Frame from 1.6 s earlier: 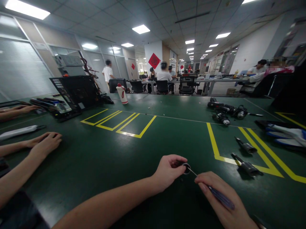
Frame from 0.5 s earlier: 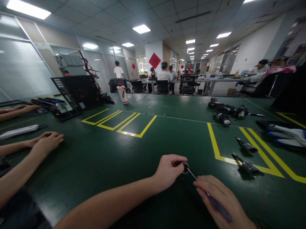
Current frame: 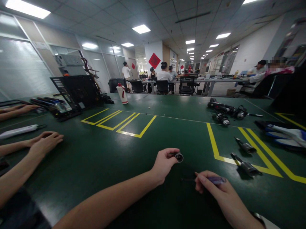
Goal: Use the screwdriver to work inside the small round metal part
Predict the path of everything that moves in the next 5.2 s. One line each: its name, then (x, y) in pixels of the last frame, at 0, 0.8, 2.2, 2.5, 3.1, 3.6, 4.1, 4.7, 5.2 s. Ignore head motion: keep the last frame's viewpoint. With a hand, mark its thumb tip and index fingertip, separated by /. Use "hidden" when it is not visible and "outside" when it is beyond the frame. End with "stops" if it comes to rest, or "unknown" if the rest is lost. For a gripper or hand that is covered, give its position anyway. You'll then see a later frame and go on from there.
purple-handled screwdriver: (205, 181) (211, 181) (200, 192) (200, 192) (207, 195) (209, 187) (217, 179) (213, 177) (211, 175)
round metal part with shaft: (178, 157) (180, 158) (181, 164) (182, 164) (179, 159) (173, 148) (186, 153) (188, 160) (187, 159)
left hand: (179, 161)/(180, 150) (183, 163)/(181, 151) (182, 166)/(184, 158) (183, 167)/(185, 159) (181, 165)/(183, 152) (179, 155)/(177, 144) (198, 160)/(191, 153) (197, 164)/(192, 162) (195, 161)/(191, 160)
right hand: (198, 173)/(196, 184) (201, 181)/(196, 183) (194, 193)/(185, 184) (193, 191)/(185, 184) (199, 195)/(191, 188) (206, 189)/(198, 181) (212, 178)/(209, 176) (206, 174)/(201, 176) (205, 173)/(200, 174)

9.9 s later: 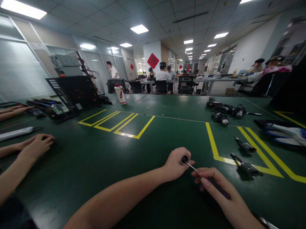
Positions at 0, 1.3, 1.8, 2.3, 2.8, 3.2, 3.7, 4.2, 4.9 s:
purple-handled screwdriver: (206, 178) (207, 177) (211, 182) (212, 176) (209, 175) (209, 180) (210, 175) stops
right hand: (202, 178)/(196, 178) (203, 175)/(196, 175) (206, 180)/(202, 183) (209, 173)/(203, 178) (209, 170)/(202, 176) (204, 176)/(199, 179) (206, 171)/(198, 173) (207, 168)/(200, 172) (205, 172)/(197, 174)

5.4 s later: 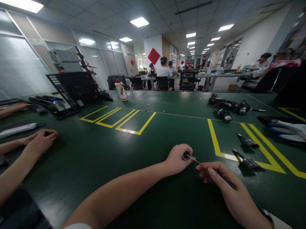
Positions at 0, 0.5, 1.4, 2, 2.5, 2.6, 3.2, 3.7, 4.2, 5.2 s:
purple-handled screwdriver: (210, 170) (213, 176) (210, 173) (211, 171) (211, 170) (211, 171) (215, 166) (207, 175) (213, 164) (210, 153)
round metal part with shaft: (186, 155) (188, 158) (187, 157) (186, 155) (186, 155) (186, 155) (198, 171) (196, 171) (202, 161) (228, 155)
left hand: (196, 159)/(191, 157) (194, 161)/(192, 159) (196, 161)/(191, 159) (197, 159)/(191, 157) (198, 161)/(191, 158) (198, 161)/(191, 158) (198, 179)/(204, 161) (202, 187)/(206, 155) (201, 172)/(198, 145) (201, 172)/(202, 156)
right hand: (209, 169)/(201, 169) (209, 173)/(202, 174) (206, 169)/(199, 171) (209, 168)/(201, 167) (208, 168)/(199, 168) (209, 168)/(201, 169) (205, 173)/(206, 166) (206, 181)/(199, 176) (209, 171)/(202, 166) (242, 143)/(246, 145)

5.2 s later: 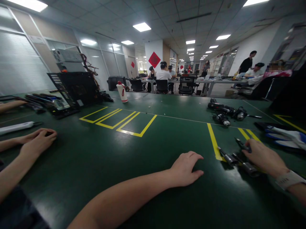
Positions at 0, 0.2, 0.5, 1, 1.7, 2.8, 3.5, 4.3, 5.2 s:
purple-handled screwdriver: (214, 156) (213, 154) (212, 151) (204, 159) (213, 151) (212, 162) (205, 164) (200, 168) (216, 161)
round metal part with shaft: (245, 146) (247, 143) (205, 153) (194, 157) (195, 157) (191, 149) (188, 147) (187, 148) (186, 149)
left hand: (205, 174)/(205, 158) (204, 173)/(204, 159) (205, 177)/(203, 152) (198, 170)/(208, 163) (195, 168)/(201, 165) (189, 148)/(190, 143) (188, 152)/(187, 142) (187, 151)/(185, 146) (186, 150)/(185, 145)
right hand: (243, 147)/(246, 149) (239, 144)/(244, 145) (203, 156)/(206, 153) (196, 162)/(196, 158) (206, 154)/(207, 144) (202, 156)/(204, 169) (200, 165)/(195, 161) (197, 169)/(191, 164) (213, 152)/(212, 164)

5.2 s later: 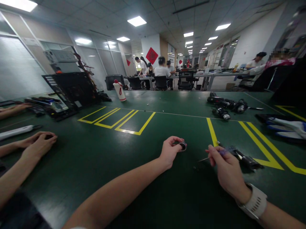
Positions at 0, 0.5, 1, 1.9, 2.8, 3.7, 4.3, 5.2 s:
purple-handled screwdriver: (213, 156) (214, 158) (211, 154) (215, 158) (211, 160) (206, 163) (205, 164) (204, 164)
round metal part with shaft: (182, 146) (183, 145) (183, 145) (185, 145) (189, 149) (187, 147) stops
left hand: (183, 146)/(182, 141) (182, 148)/(183, 140) (184, 148)/(184, 139) (185, 148)/(185, 138) (191, 153)/(192, 144) (190, 153)/(193, 145) (189, 151)/(190, 144) (187, 151)/(189, 145)
right hand: (209, 148)/(209, 159) (206, 149)/(209, 162) (200, 149)/(206, 161) (210, 147)/(210, 156) (203, 156)/(202, 161) (198, 159)/(197, 163) (197, 161)/(196, 164) (197, 162)/(195, 166)

